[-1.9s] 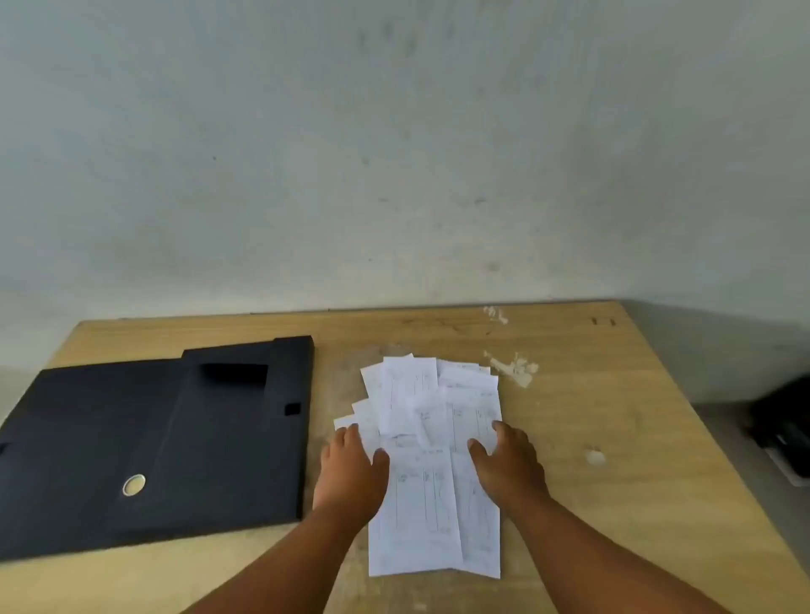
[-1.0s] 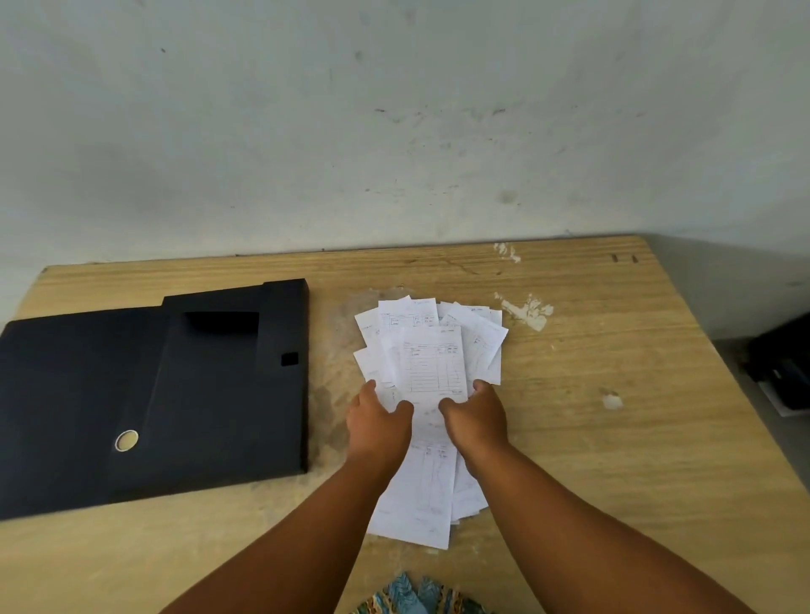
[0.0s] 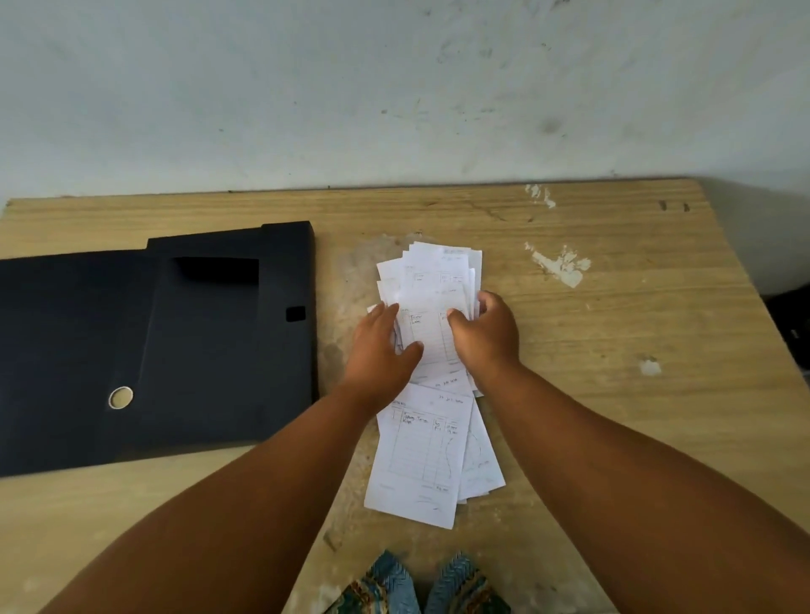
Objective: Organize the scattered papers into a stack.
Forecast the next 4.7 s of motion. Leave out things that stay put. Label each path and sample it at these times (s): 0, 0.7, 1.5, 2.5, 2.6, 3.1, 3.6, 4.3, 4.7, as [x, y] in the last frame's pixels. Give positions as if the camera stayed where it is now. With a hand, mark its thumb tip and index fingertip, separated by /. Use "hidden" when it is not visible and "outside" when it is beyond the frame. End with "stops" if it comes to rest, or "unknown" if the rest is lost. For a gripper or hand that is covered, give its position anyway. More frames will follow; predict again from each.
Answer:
stack of white paper receipts: [434, 373] [422, 373] [426, 374] [434, 372] [429, 371] [430, 380] [437, 369] [461, 238] [443, 284]
left hand: [419, 340]/[391, 300] [421, 385]/[379, 322] [420, 387]/[393, 325] [414, 381]/[395, 364] [408, 381]/[392, 360] [403, 378]/[391, 361] [422, 369]/[410, 357] [415, 284]/[408, 256] [414, 319]/[403, 295]
right hand: [453, 307]/[476, 294] [428, 336]/[460, 333] [416, 334]/[446, 331] [453, 359]/[447, 346] [451, 354]/[442, 343] [446, 372]/[441, 361] [454, 374]/[445, 357] [467, 292]/[471, 280] [457, 318]/[458, 304]

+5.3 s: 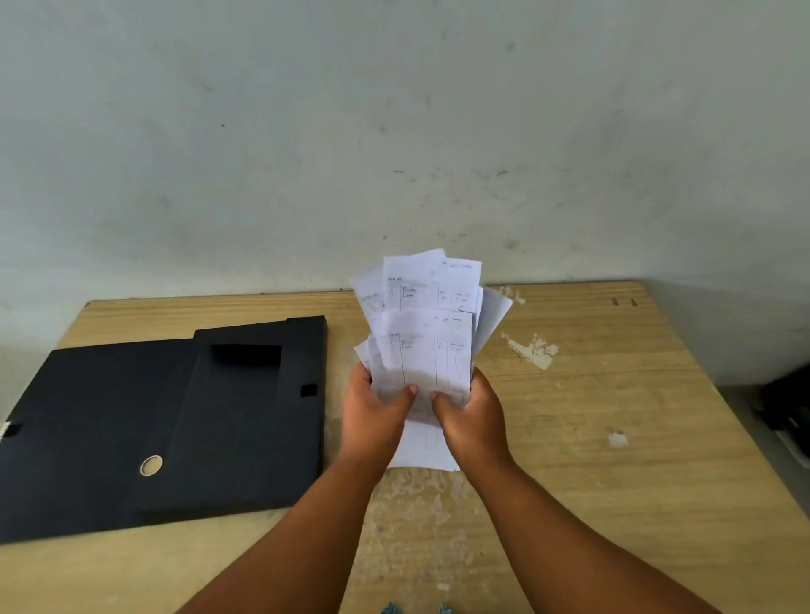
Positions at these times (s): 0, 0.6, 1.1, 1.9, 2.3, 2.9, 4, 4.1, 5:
stack of white paper receipts: [425, 354] [430, 365] [424, 375] [426, 404] stops
left hand: [412, 386]/[392, 357] [411, 399]/[389, 369] [407, 400]/[392, 366] [404, 385]/[399, 359] [398, 362]/[400, 366] [385, 370]/[404, 374] [405, 406]/[409, 385] [412, 400]/[412, 388] [403, 409]/[407, 385]
right hand: [436, 394]/[443, 369] [432, 407]/[445, 385] [438, 405]/[445, 380] [451, 378]/[441, 379] [453, 367]/[437, 379] [454, 374]/[437, 384] [442, 404]/[438, 394] [437, 402]/[432, 396] [437, 378]/[430, 377]

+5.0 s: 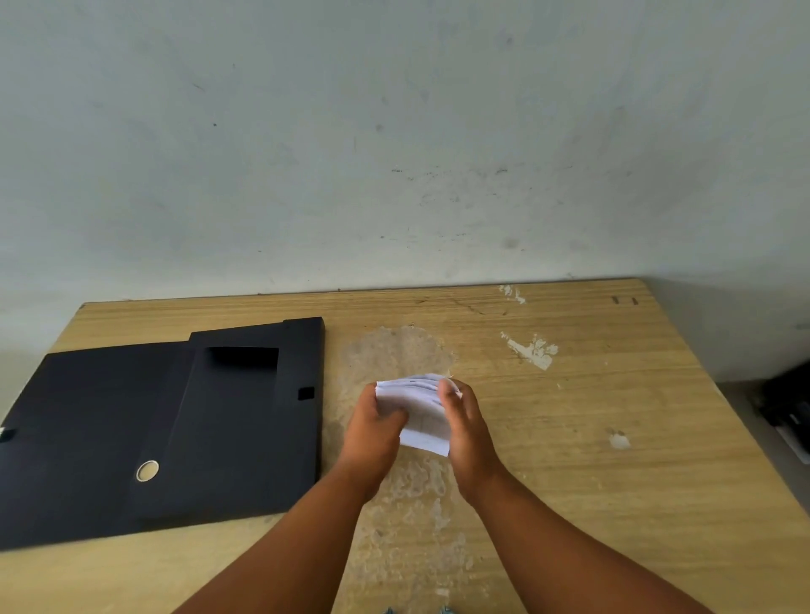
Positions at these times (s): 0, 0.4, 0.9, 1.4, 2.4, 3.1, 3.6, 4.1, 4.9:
stack of white paper receipts: [421, 410] [426, 407] [430, 412] [433, 412] [434, 422] [439, 419] [437, 427] [431, 393] [427, 404]
left hand: [402, 413]/[406, 388] [399, 398]/[404, 390] [419, 400]/[376, 337] [407, 391]/[411, 393] [392, 395]/[403, 409] [414, 410]/[415, 406] [397, 428]/[402, 420] [412, 406]/[399, 391] [401, 404]/[401, 387]
right hand: [436, 383]/[428, 381] [452, 410]/[443, 392] [457, 413]/[449, 416] [465, 394]/[464, 391] [476, 408]/[460, 416] [467, 413]/[461, 411] [470, 434]/[471, 420] [458, 418]/[454, 399] [451, 407]/[445, 395]

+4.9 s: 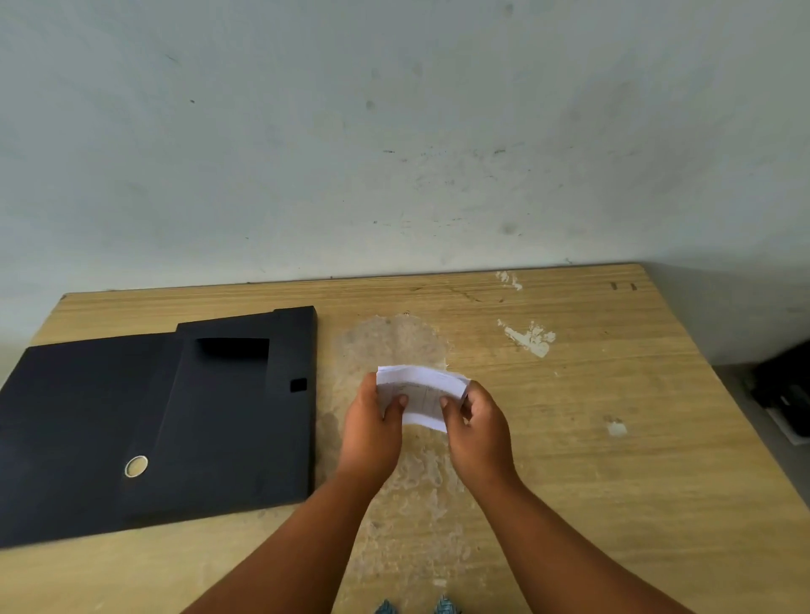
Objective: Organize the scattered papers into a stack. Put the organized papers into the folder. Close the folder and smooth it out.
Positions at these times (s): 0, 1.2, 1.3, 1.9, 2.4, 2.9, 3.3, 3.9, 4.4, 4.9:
stack of white paper receipts: [423, 395] [246, 383] [223, 385] [237, 403] [255, 390] [246, 403] [246, 403] [246, 403] [246, 403] hidden
black box folder: [199, 418] [199, 418] [199, 418] [193, 402] [195, 423] [140, 421] [140, 421] [140, 421] [139, 413] [228, 383]
left hand: [395, 395]/[396, 378] [241, 393]/[237, 386] [220, 396]/[216, 389] [224, 410]/[215, 404] [260, 396]/[245, 391] [217, 393]/[214, 389] [80, 428]/[59, 415] outside outside [173, 386]/[182, 361]
right hand: [447, 397]/[441, 385] [286, 391]/[286, 393] [269, 391]/[271, 391] [298, 399]/[321, 388] [299, 397]/[318, 394] [294, 389]/[306, 381] [134, 418]/[132, 413] outside/[34, 450] outside [190, 332]/[189, 349]

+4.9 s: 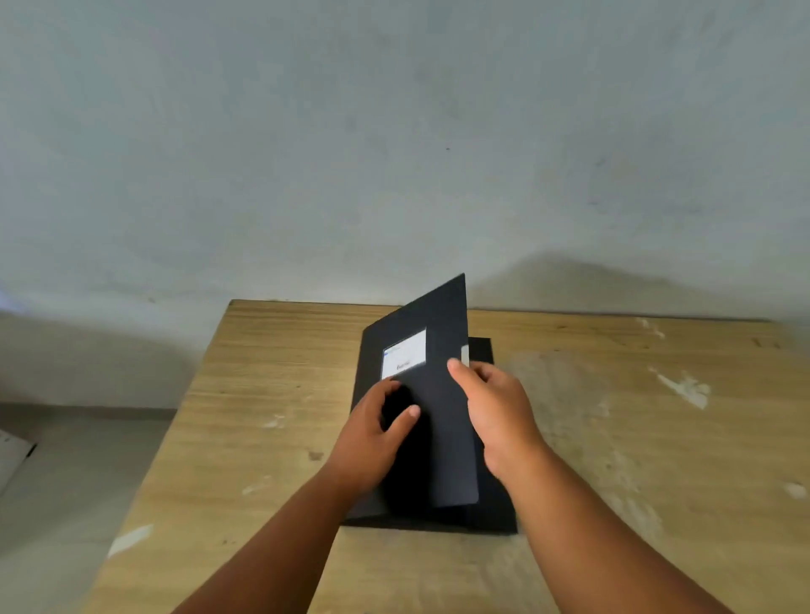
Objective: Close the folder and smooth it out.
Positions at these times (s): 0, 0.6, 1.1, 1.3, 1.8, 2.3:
black box folder: [421, 405] [425, 428] [423, 429] [447, 433] [494, 391] [498, 393]
left hand: [413, 406]/[406, 382] [426, 447]/[400, 405] [427, 450]/[401, 407] [458, 463]/[428, 413] [509, 431]/[480, 376] [494, 407]/[463, 364]
right hand: [453, 360]/[445, 375] [476, 444]/[502, 408] [481, 455]/[496, 412] [514, 469]/[532, 424] [561, 414]/[572, 378] [582, 421]/[583, 393]

